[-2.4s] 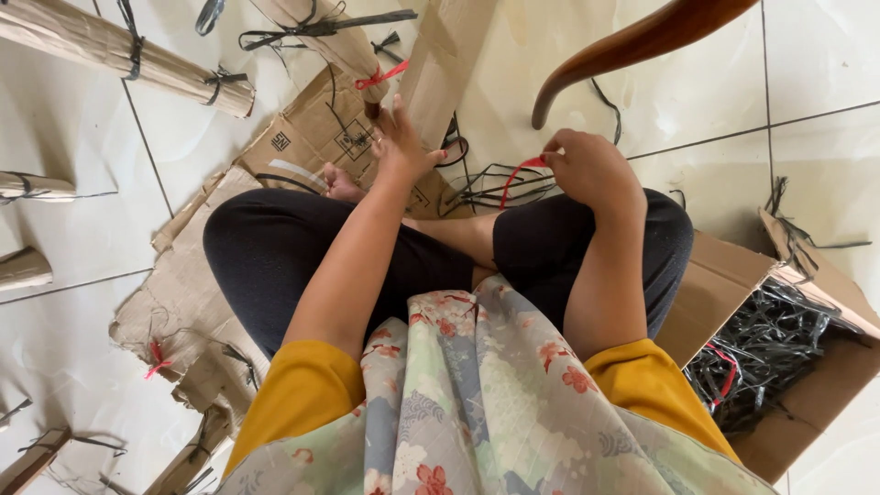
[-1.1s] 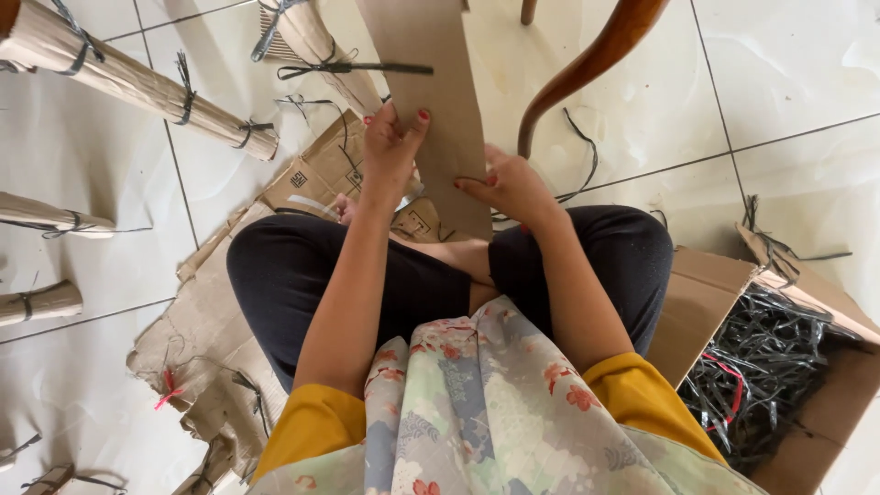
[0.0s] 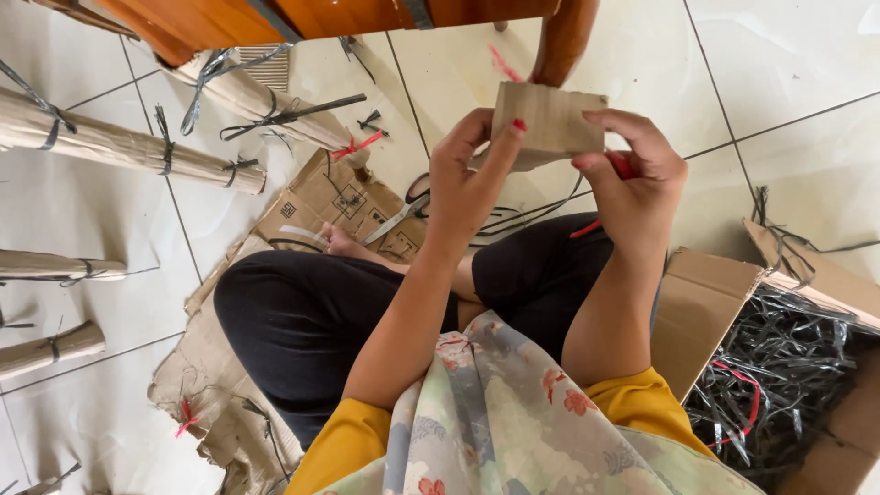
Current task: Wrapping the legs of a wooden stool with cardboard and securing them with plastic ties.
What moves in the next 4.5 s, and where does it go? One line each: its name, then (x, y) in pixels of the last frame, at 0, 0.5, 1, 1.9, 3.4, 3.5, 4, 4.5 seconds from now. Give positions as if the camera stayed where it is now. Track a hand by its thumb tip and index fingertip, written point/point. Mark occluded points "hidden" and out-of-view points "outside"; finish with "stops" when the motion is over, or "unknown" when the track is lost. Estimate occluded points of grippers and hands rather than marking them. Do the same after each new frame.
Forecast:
long cardboard strip: (550, 127) (584, 90) (560, 83) (550, 99) (533, 137) (531, 137) (532, 134) (544, 134)
red plastic tie: (616, 172) (644, 118) (617, 92) (650, 209) (583, 114) (582, 106) (572, 105) (513, 104)
left hand: (519, 125)/(522, 135) (540, 89)/(534, 63) (542, 67)/(522, 45) (532, 60)/(526, 89) (513, 71)/(545, 68) (512, 73)/(539, 61) (510, 69)/(508, 66) (527, 107)/(529, 96)
right hand: (571, 150)/(589, 115) (607, 72)/(641, 68) (596, 24)/(605, 9) (647, 99)/(642, 90) (542, 85)/(575, 37) (542, 89)/(560, 30) (532, 84)/(577, 29) (547, 77)/(586, 61)

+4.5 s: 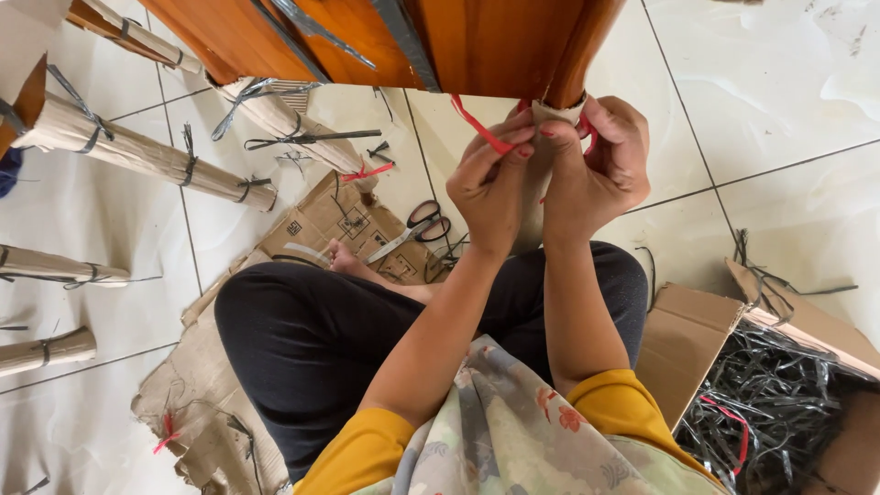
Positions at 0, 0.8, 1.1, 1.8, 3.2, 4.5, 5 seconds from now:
long cardboard strip: (539, 172) (563, 134) stops
red plastic tie: (516, 142) (554, 191) (548, 184) (551, 163) (469, 141) (502, 171) (596, 156)
left hand: (528, 144)/(530, 134) (554, 175)/(572, 172) (556, 201)/(571, 204) (558, 206)/(584, 212) (468, 138)/(481, 138) (548, 165)/(558, 163) (571, 160)/(585, 148)
right hand: (546, 119)/(580, 107) (583, 134)/(590, 139) (602, 144)/(606, 144) (559, 185)/(535, 176) (563, 157)/(611, 122) (604, 146)/(587, 121) (559, 174)/(576, 175)

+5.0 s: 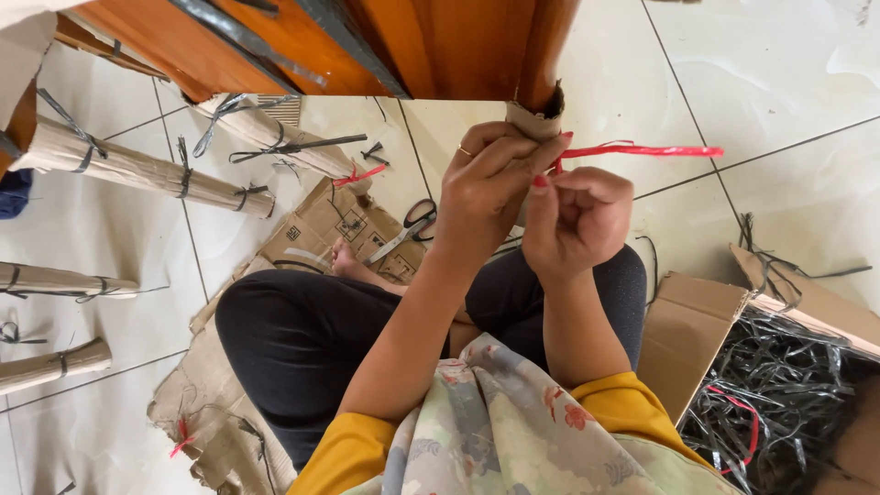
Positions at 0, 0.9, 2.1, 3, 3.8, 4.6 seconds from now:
red plastic tie: (577, 153) (547, 155) (539, 155) (555, 149) (533, 154) (534, 137)
left hand: (551, 158)/(565, 145) (539, 159)/(555, 147) (528, 182)/(552, 182) (558, 207)/(569, 217) (453, 144)/(445, 155) (440, 143)/(411, 134)
right hand: (542, 172)/(559, 172) (559, 158)/(556, 164) (551, 159)/(549, 144) (555, 164)/(574, 149) (563, 152)/(548, 152) (604, 122)/(628, 110)

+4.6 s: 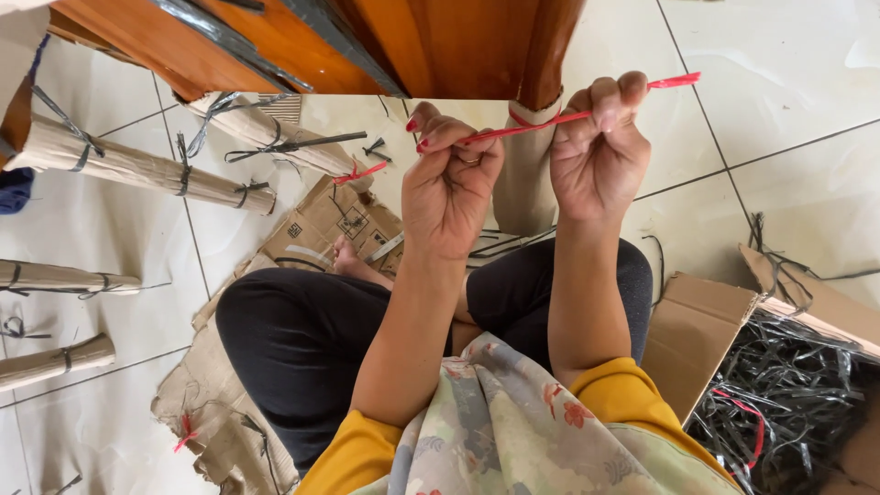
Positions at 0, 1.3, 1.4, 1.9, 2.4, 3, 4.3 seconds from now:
red plastic tie: (539, 125) (547, 166) (553, 154) (531, 124) (541, 128) (538, 114) (537, 131)
left hand: (441, 133)/(412, 124) (539, 151)/(556, 139) (546, 158)/(558, 139) (536, 135)/(535, 123) (541, 142)/(540, 130) (536, 140)/(505, 102) (512, 147)/(481, 107)
right hand: (613, 109)/(639, 95) (550, 172)/(515, 196) (555, 161)/(529, 178) (537, 138)/(543, 145) (536, 142)/(545, 152) (553, 127)/(550, 121) (534, 142)/(533, 148)

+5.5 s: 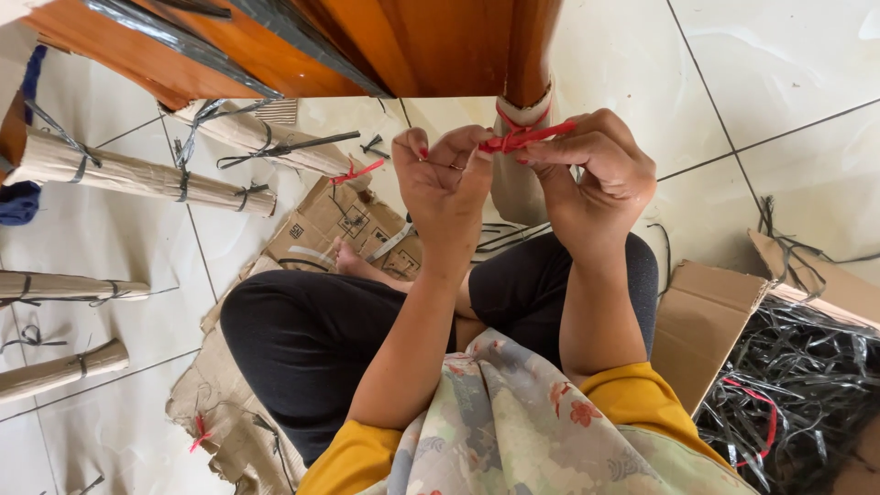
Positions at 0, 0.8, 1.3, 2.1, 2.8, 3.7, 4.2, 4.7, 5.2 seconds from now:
long cardboard strip: (518, 176) (518, 176) (518, 176) (518, 176) (518, 176) (518, 176) (518, 176) (522, 149) (506, 147)
red plastic tie: (520, 136) (535, 121) stops
black plastic tie: hidden hidden hidden (427, 228) (400, 194) (382, 214) (541, 182) (557, 181) (531, 155)
left hand: (486, 150)/(424, 153) (313, 159)/(300, 169) (353, 238)/(348, 232) (400, 264)/(393, 254) (387, 214)/(389, 209) (384, 219)/(395, 228) (495, 206)/(457, 158) (518, 164)/(490, 138) (488, 159)/(479, 163)
right hand: (516, 145)/(526, 149) (513, 168)/(526, 158) (456, 232)/(469, 225) (430, 230)/(430, 226) (411, 203)/(415, 203) (386, 215)/(380, 206) (564, 212)/(557, 210) (568, 183)/(560, 167) (530, 165)/(543, 133)

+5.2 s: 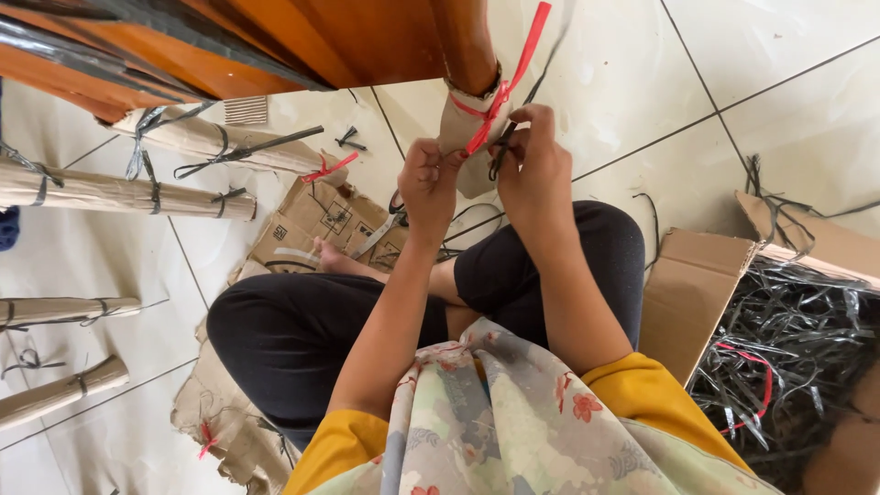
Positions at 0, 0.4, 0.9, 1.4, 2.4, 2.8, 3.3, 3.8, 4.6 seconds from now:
long cardboard strip: (470, 138) (473, 141) (473, 134) (479, 132) (481, 133) (479, 133) (481, 140) (486, 135) (490, 133)
black plastic tie: (503, 140) (488, 171) (461, 189) (458, 183) (465, 199) (463, 197) (448, 178) (426, 107) (441, 172)
left hand: (462, 147)/(453, 152) (455, 136)/(460, 141) (473, 185)/(460, 147) (455, 175)/(460, 166) (462, 178)/(456, 145) (504, 182)/(457, 143) (427, 116)/(436, 78) (443, 111)/(454, 94) (422, 164)/(436, 148)
right hand: (504, 151)/(514, 117) (489, 145)/(482, 146) (453, 162)/(483, 141) (450, 145)/(479, 116) (458, 142)/(474, 126) (457, 146)/(474, 120) (458, 149)/(468, 126) (457, 151)/(473, 126) (456, 147)/(475, 130)

